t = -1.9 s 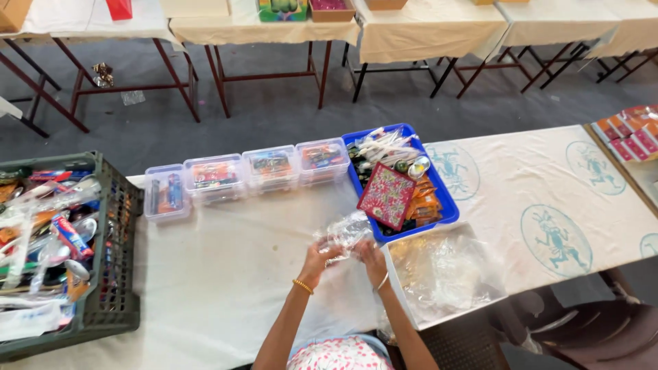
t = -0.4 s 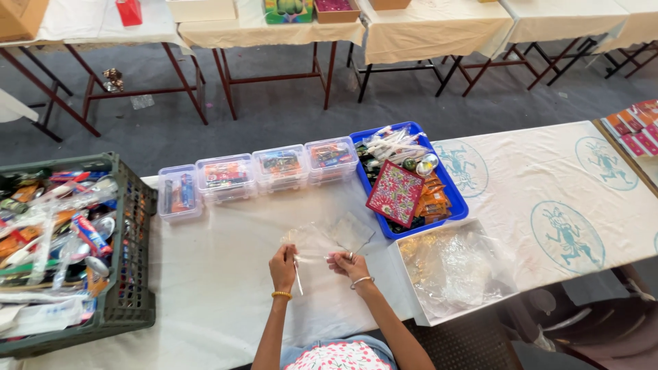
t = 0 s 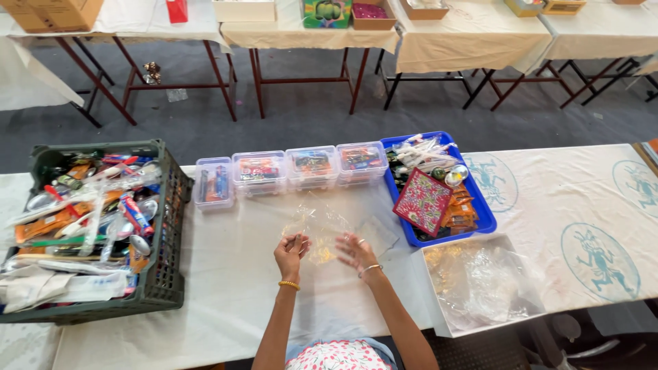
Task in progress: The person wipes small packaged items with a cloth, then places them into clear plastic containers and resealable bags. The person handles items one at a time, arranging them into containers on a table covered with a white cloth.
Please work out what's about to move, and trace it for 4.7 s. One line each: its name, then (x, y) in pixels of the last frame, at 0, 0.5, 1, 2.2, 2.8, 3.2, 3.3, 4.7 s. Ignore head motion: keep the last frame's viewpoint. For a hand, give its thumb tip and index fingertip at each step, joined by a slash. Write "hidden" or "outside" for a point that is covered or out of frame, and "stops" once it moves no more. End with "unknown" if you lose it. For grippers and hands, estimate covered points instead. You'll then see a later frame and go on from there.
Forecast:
clear plastic bag: (321, 230) (315, 245) (318, 242) (320, 227) (349, 227) (343, 231) (342, 239) (355, 233)
left hand: (300, 235)/(302, 236) (286, 239)/(292, 243) (314, 242)/(312, 242) (329, 251)/(326, 249) (328, 258)/(323, 245) (316, 269)/(310, 260) (316, 271)/(310, 261) (341, 276)/(324, 256)
right hand: (352, 235)/(344, 233) (338, 237)/(336, 238) (319, 251)/(336, 254) (327, 242)/(319, 232) (337, 233)/(350, 216) (335, 241)/(333, 228) (339, 255)/(330, 238) (451, 214)/(455, 220)

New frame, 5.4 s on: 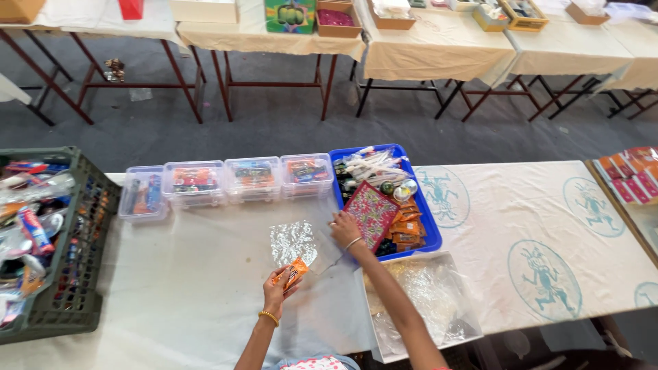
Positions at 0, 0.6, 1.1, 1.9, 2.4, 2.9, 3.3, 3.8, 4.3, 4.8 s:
white wiping cloth: (325, 256) (325, 256) (325, 256) (325, 256) (340, 255) (328, 246) (244, 254) (243, 253) (254, 253) (248, 263)
orange sachet: (294, 271) (283, 274) (276, 274) (243, 275) (227, 277) (246, 274) (257, 268) (272, 258) (279, 268) (264, 251)
small dark green bottle: hidden hidden hidden (150, 305) (100, 303) stops
maroon floral patterned box: (368, 216) (395, 225) stops
left hand: (286, 270)/(288, 266) (276, 271)/(277, 268) (275, 274)/(270, 270) (243, 275)/(245, 267) (226, 279)/(228, 271) (245, 279)/(244, 275) (272, 269)/(271, 267) (272, 268)/(277, 260) (278, 278)/(279, 284) (261, 269)/(265, 265)
right hand: (330, 233)/(327, 223) (360, 236)/(365, 226) (366, 226)/(372, 227) (274, 267)/(274, 265) (342, 262)/(361, 248) (348, 249)/(353, 250) (262, 268)/(262, 253) (283, 236)/(278, 241) (285, 241)/(277, 253) (264, 257)/(265, 252)

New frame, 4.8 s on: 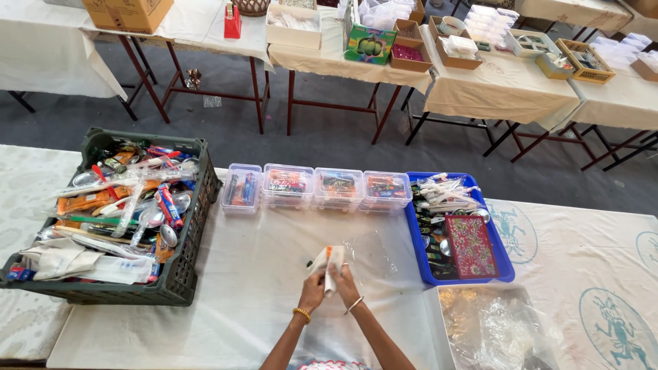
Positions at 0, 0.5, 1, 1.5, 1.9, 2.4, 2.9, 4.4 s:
white wiping cloth: (330, 264) (340, 264) (347, 266) (336, 255) (323, 250) (325, 263) (339, 264) (342, 287)
orange sachet: (329, 257) (343, 267) (339, 257) (309, 264) (312, 264) (317, 263) (284, 280) (273, 273)
small dark green bottle: (309, 264) (309, 264) (309, 264) (309, 264) (309, 264) (309, 264) (309, 264) (345, 274)
left hand: (325, 273)/(328, 270) (340, 277)/(344, 280) (337, 280)/(323, 267) (304, 261)/(308, 262) (310, 263)/(325, 260) (317, 264)/(324, 267) (288, 267)/(278, 266) (340, 282)/(343, 276)
right hand: (331, 262)/(329, 258) (352, 262)/(341, 267) (342, 268)/(343, 270) (344, 268)/(344, 258) (323, 267)/(327, 255) (324, 271)/(330, 258) (341, 259)/(346, 268) (350, 260)/(343, 277)

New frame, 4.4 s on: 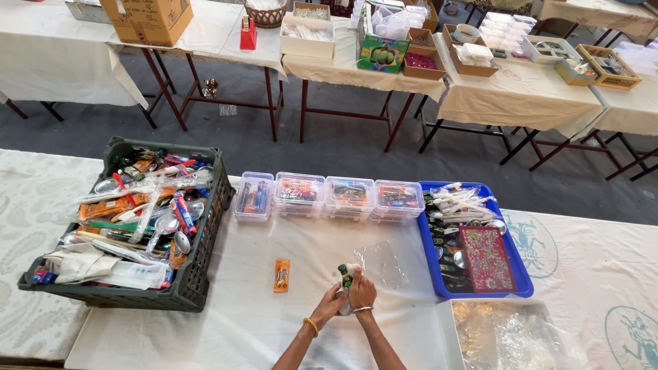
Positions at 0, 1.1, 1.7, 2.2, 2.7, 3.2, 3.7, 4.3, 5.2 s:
white wiping cloth: (350, 293) (350, 266) (344, 276) (335, 284) (340, 283) (346, 274) (320, 282) (313, 275) (331, 291)
small dark green bottle: (345, 277) (341, 271) (347, 264) (344, 268) (349, 262) (354, 256) (327, 256) (309, 257) (296, 272)
left hand: (348, 289)/(351, 282) (338, 287)/(345, 276) (331, 283)/(337, 279) (328, 285)/(332, 286) (340, 287)/(343, 279) (338, 289)/(345, 287) (318, 289)/(317, 290) (213, 244)/(211, 251) (225, 187)/(225, 186)
right hand: (358, 267)/(352, 283) (361, 253)/(347, 253) (344, 264)/(344, 265) (332, 277)/(332, 273) (360, 266)/(347, 266) (356, 251)/(343, 252) (329, 261)/(321, 266) (327, 255)/(329, 266) (339, 278)/(347, 277)

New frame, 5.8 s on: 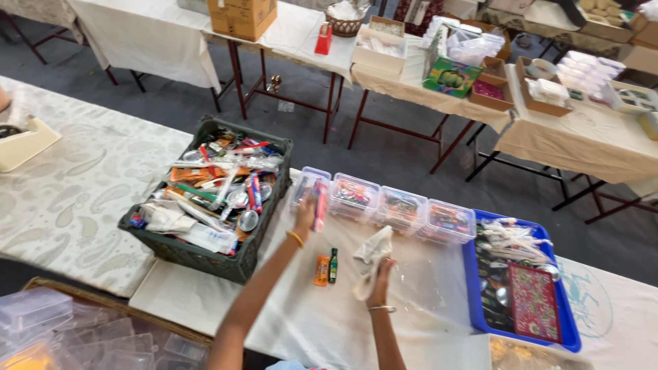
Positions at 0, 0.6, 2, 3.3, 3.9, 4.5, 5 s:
white wiping cloth: (371, 259) (413, 260) (416, 291) (416, 273) (407, 295) (401, 330) (399, 345)
red and blue toothpaste tube: (320, 206) hidden (418, 280) (408, 274) (413, 289) (392, 294) (347, 273)
left hand: (314, 193)/(321, 195) (396, 270)/(400, 266) (404, 293)/(398, 292) (404, 296)/(401, 277) (403, 309)/(410, 312) (387, 289)/(376, 286) (349, 267)/(347, 267)
right hand: (393, 261)/(383, 248) (410, 261)/(406, 252) (430, 276)/(415, 276) (417, 282)/(416, 270) (434, 274)/(413, 270) (408, 294)/(396, 306) (391, 301)/(391, 312)

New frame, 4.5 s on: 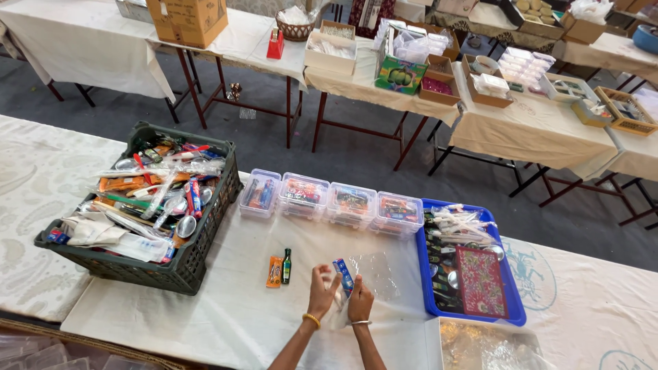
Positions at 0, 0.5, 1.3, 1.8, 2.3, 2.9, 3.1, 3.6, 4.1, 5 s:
clear plastic bag: (374, 275) (374, 275) (361, 264) (317, 222) (273, 219) (276, 215) (289, 215) (322, 230) (327, 245) (320, 234)
white wiping cloth: (342, 305) (346, 323) (380, 319) stops
red and blue toothpaste tube: (344, 276) (302, 261) (315, 287) (316, 287) (316, 287) (316, 287) (316, 287) (316, 287) (332, 276) (358, 260)
left hand: (337, 272)/(328, 271) (304, 256)/(303, 256) (321, 289)/(306, 271) (319, 246)/(320, 241) (300, 249)/(292, 238) (315, 254)/(312, 254) (326, 261)/(325, 259) (311, 239)/(308, 231) (316, 238)/(342, 237) (290, 229)/(310, 228)
right hand: (358, 275)/(350, 289) (346, 285)/(348, 296) (357, 273)/(358, 275) (350, 255)/(359, 245) (319, 256)/(325, 260) (318, 264)/(317, 260) (325, 256)/(323, 244) (321, 244)/(332, 223) (314, 265)/(319, 246) (357, 270)/(364, 264)

